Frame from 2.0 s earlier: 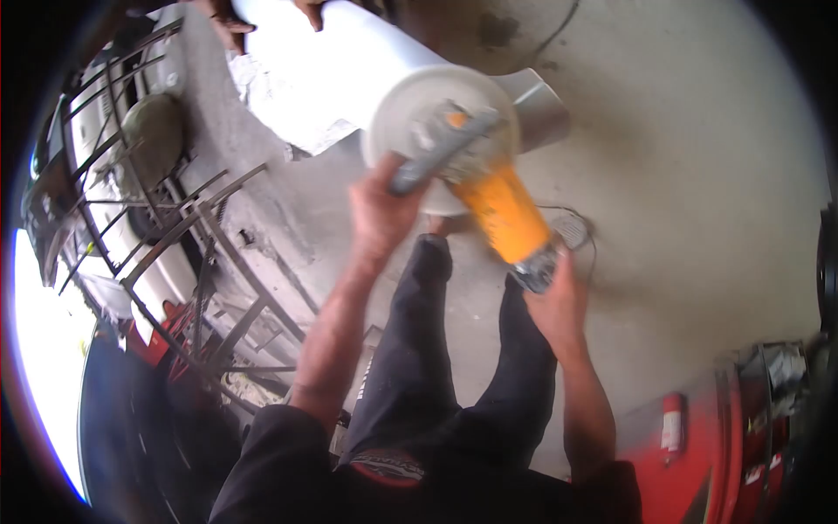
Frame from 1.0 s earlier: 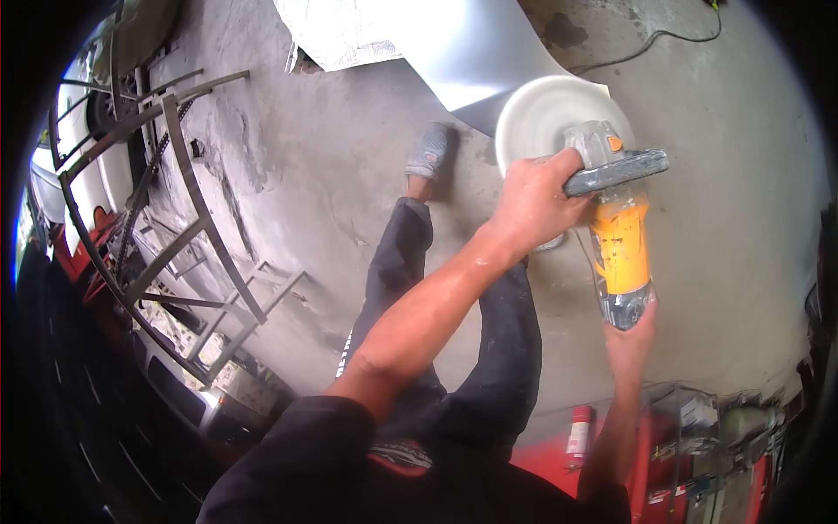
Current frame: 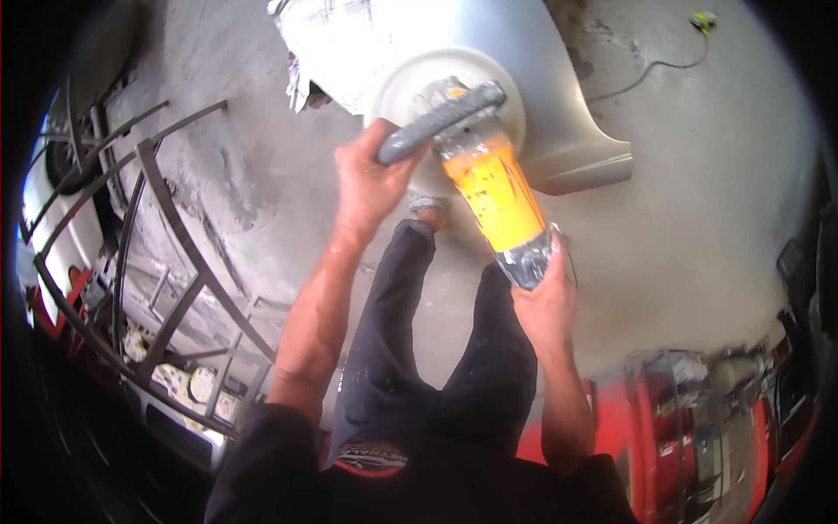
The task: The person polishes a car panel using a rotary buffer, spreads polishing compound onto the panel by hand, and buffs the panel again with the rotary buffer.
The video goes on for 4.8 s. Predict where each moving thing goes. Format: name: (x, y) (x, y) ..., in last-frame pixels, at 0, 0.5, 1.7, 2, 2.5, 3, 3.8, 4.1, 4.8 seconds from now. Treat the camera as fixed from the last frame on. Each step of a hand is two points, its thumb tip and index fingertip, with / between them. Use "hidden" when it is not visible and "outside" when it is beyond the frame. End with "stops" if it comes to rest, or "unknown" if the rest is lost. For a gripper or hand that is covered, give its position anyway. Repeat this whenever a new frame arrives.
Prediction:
yellow rotary buffer with white pad: (478, 160) (523, 237) (581, 190) (565, 183) (632, 214) (657, 93) (650, 98) (593, 125) (562, 125)
left hand: (423, 141)/(402, 147) (504, 214)/(486, 206) (585, 151)/(569, 133) (566, 151)/(548, 130) (655, 187)/(649, 167) (673, 34)/(656, 22) (650, 42)/(627, 21) (576, 77)/(545, 61) (540, 72)/(516, 62)
right hand: (523, 277)/(554, 228) (517, 339)/(557, 306) (543, 287)/(582, 258) (536, 295)/(577, 266) (585, 323)/(613, 289) (661, 236)/(662, 191) (658, 226)/(671, 185) (589, 264)/(622, 220) (549, 252)/(589, 216)

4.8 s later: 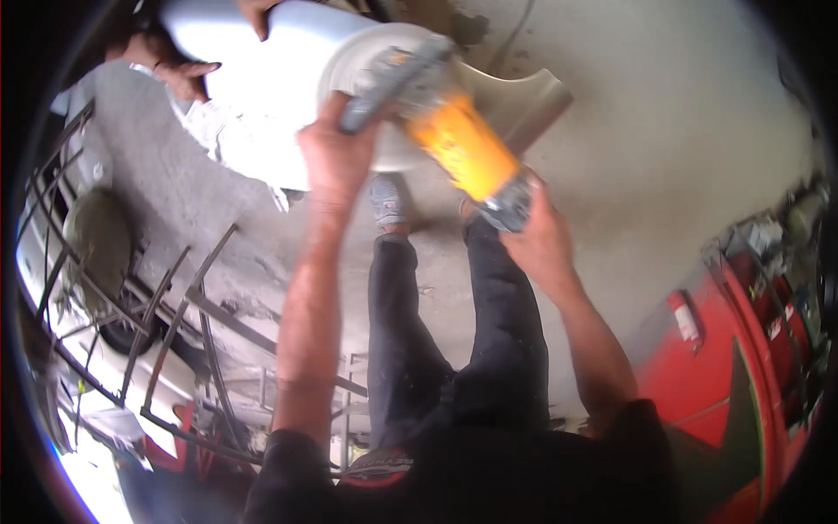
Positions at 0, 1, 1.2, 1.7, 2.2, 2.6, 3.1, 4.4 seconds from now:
yellow rotary buffer with white pad: (439, 124) (571, 200) (569, 215) (516, 222) (518, 217) (579, 208) (640, 153) (489, 172)
left hand: (383, 107)/(363, 114) (569, 182)/(553, 172) (565, 211)/(551, 207) (516, 213)/(512, 210) (521, 208)/(519, 200) (569, 202)/(554, 206) (630, 147)/(614, 150) (447, 193)/(433, 197)
right hand: (509, 224)/(526, 173) (570, 270)/(594, 240) (576, 275)/(597, 246) (508, 291)/(537, 260) (505, 302)/(537, 271) (602, 286)/(621, 250) (685, 218)/(688, 178) (589, 219)/(585, 169)

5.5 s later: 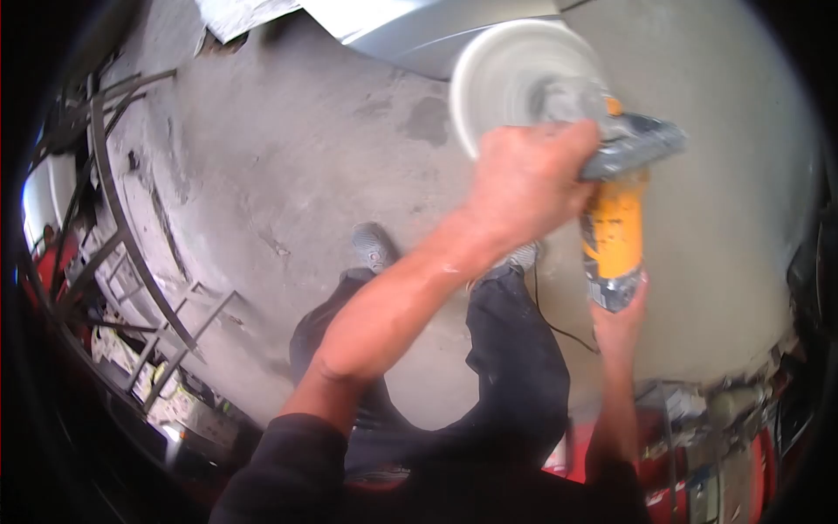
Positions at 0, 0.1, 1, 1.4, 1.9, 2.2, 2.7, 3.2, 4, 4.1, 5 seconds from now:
yellow rotary buffer with white pad: (609, 190) (603, 184) (585, 176) (538, 105) (343, 27) (277, 10) (310, 6) (314, 11) (552, 171) (520, 161) (574, 197)
left hand: (590, 169)/(571, 158) (581, 175)/(561, 165) (551, 190)/(532, 192) (453, 71)/(432, 74) (258, 24)/(256, 21) (214, 14)/(215, 5) (228, 17)/(232, 14) (233, 13)/outside (476, 175)/(461, 172) (429, 160)/(414, 160) (527, 188)/(522, 182)
right hand: (595, 294)/(633, 256) (598, 290)/(636, 254) (600, 266)/(632, 228) (624, 250)/(655, 183) (557, 191)/(566, 52) (475, 88)/outside (516, 113)/outside (525, 130)/(514, 22) (600, 288)/(631, 242) (591, 277)/(620, 225) (590, 273)/(623, 237)

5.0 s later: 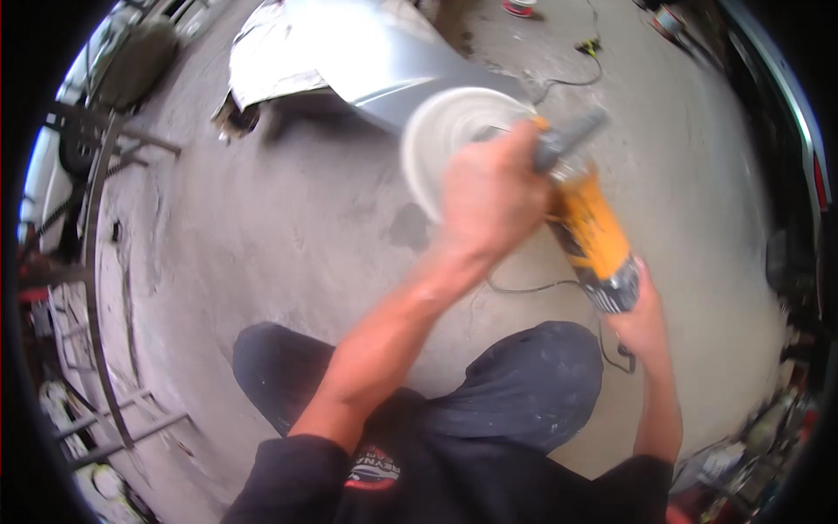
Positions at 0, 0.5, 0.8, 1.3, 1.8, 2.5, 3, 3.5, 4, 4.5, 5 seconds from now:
yellow rotary buffer with white pad: (570, 199) (530, 191) (561, 238) (562, 255) (551, 253) (523, 178) (587, 200) (488, 188) (556, 219) (499, 226) (540, 251)
left hand: (530, 170)/(526, 159) (522, 181)/(509, 171) (564, 238)/(566, 229) (567, 252)/(570, 251) (557, 260)/(560, 250) (500, 151)/(479, 157) (570, 177)/(562, 169) (461, 176)/(443, 177) (565, 256)/(566, 249) (504, 242)/(505, 243) (562, 294)/(556, 287)
right hand: (605, 307)/(623, 251) (564, 300)/(581, 246) (551, 325)/(583, 287) (539, 328)/(569, 297) (532, 329)/(557, 303) (570, 291)/(583, 233) (592, 312)/(614, 265) (530, 290)/(546, 232) (542, 333)/(571, 298) (514, 317)/(533, 269) (565, 317)/(559, 306)

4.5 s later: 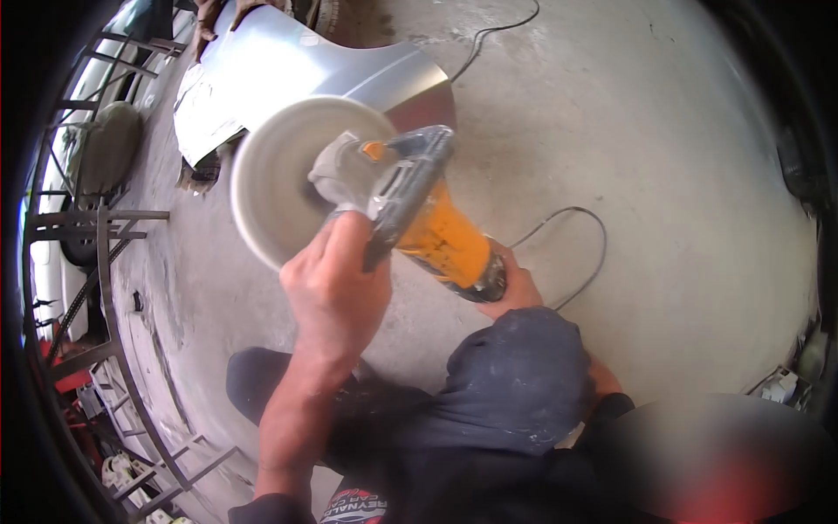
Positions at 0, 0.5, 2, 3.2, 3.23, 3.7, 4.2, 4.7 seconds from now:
yellow rotary buffer with white pad: (406, 210) (480, 220) (427, 191) (495, 186) (497, 185) (522, 183) (508, 151) (500, 153)
left hand: (376, 232)/(363, 237) (483, 270)/(469, 265) (470, 221)/(451, 213) (541, 214)/(526, 204) (543, 214)/(529, 204) (565, 212)/(555, 201) (562, 189)/(548, 178) (544, 194)/(533, 180)
right hand: (477, 298)/(487, 240) (544, 284)/(539, 272) (509, 320)/(514, 268) (547, 319)/(560, 271) (549, 318)/(562, 271) (561, 318)/(581, 271) (553, 305)/(568, 255) (551, 311)/(570, 254)

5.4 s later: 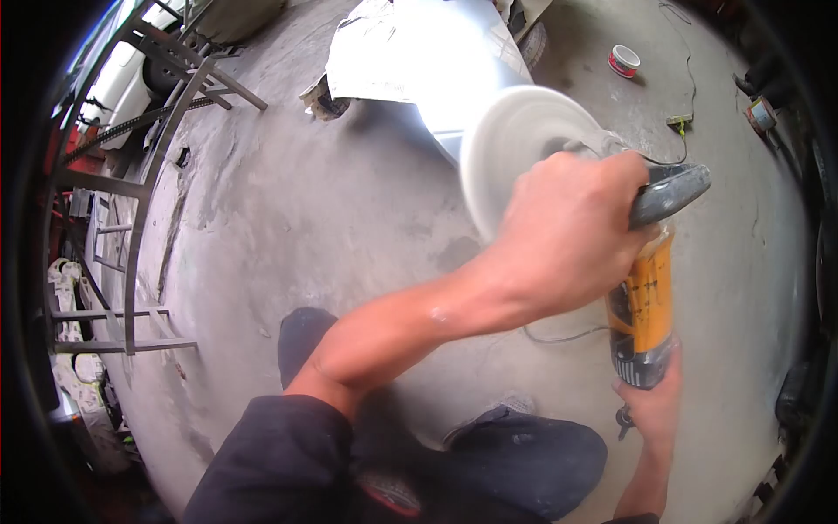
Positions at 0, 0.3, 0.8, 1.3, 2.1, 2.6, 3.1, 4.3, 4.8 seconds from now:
yellow rotary buffer with white pad: (648, 242) (591, 168) (300, 167) (237, 81) hidden (753, 55) (722, 112) (690, 71) (682, 111)
left hand: (637, 226)/(620, 208) (573, 102)/(512, 61) (176, 149)/(164, 168) (160, 38)/(140, 93) unknown
right hand: (620, 382)/(659, 323) (637, 372)/(673, 275) (560, 402)/(536, 242) (625, 137)/(495, 100) unknown

